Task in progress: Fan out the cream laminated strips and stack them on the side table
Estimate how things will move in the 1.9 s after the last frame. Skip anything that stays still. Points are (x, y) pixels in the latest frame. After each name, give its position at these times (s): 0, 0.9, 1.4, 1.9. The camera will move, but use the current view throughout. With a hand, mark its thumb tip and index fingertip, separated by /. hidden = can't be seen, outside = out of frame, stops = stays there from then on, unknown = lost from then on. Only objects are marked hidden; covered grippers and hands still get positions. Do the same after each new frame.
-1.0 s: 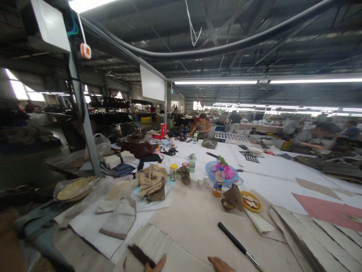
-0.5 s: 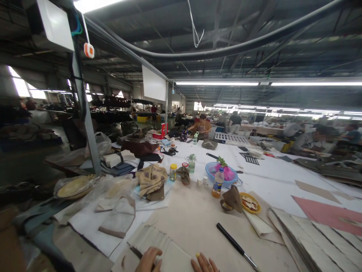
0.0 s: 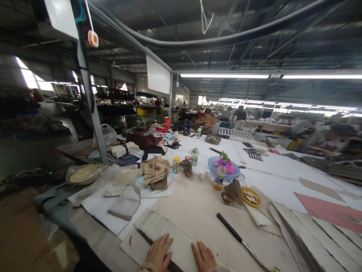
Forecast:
bunch of cream laminated strips: (181, 251) (188, 258) stops
left hand: (168, 251)/(172, 238) (165, 254)/(166, 242) (159, 243)/(161, 237) (163, 235)/(161, 237)
right hand: (195, 264)/(193, 245) outside/(195, 246) stops

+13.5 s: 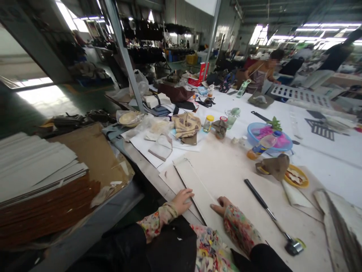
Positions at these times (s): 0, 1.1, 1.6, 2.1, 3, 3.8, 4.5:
bunch of cream laminated strips: (205, 201) (201, 203) (207, 201) (202, 197) (201, 195) (200, 192) (202, 196)
left hand: (190, 204)/(194, 196) (178, 171)/(184, 174) (190, 183)/(188, 182) (184, 181)/(183, 177) (177, 178)/(177, 175) (177, 173)/(176, 173) (180, 175)/(178, 175)
right hand: (213, 207)/(217, 200) (226, 230)/(223, 218) (221, 210)/(222, 197) (203, 212)/(206, 193) (203, 210)/(204, 192) (203, 210)/(204, 192) (205, 212)/(206, 194)

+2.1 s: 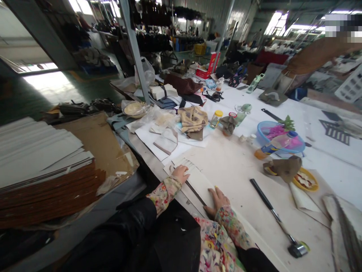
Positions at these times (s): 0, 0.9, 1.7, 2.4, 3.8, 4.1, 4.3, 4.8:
left hand: (189, 176)/(188, 172) (182, 173)/(182, 169) (182, 168)/(181, 168) (184, 170)/(183, 170) (181, 169)/(178, 166) stops

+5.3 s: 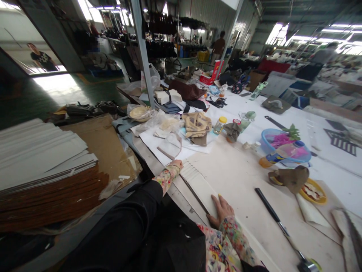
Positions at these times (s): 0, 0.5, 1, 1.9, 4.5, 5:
bunch of cream laminated strips: (208, 196) (210, 199) (217, 209) (213, 205) hidden hidden
left hand: (183, 167)/(181, 167) (190, 170)/(192, 168) (205, 197)/(208, 195) (196, 185)/(196, 178) unknown
right hand: (212, 216)/(214, 196) (210, 210)/(212, 195) (226, 209)/(228, 204) (225, 211)/(224, 201) unknown

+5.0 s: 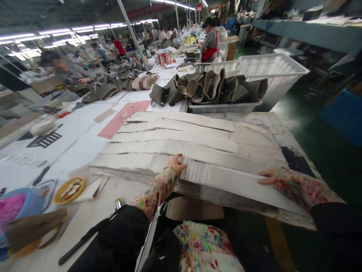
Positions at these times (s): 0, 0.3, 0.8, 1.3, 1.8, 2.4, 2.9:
bunch of cream laminated strips: (238, 182) (227, 179) (233, 179) (234, 181) (237, 183) (237, 182) (234, 182)
single cream strip with brown underside: hidden hidden hidden hidden hidden (255, 189) (257, 159)
left hand: (186, 165)/(183, 156) (186, 162)/(182, 152) (187, 162)/(186, 154) (212, 182)/(216, 178) (198, 179)/(202, 173) (194, 179)/(200, 175) (197, 177)/(199, 172)

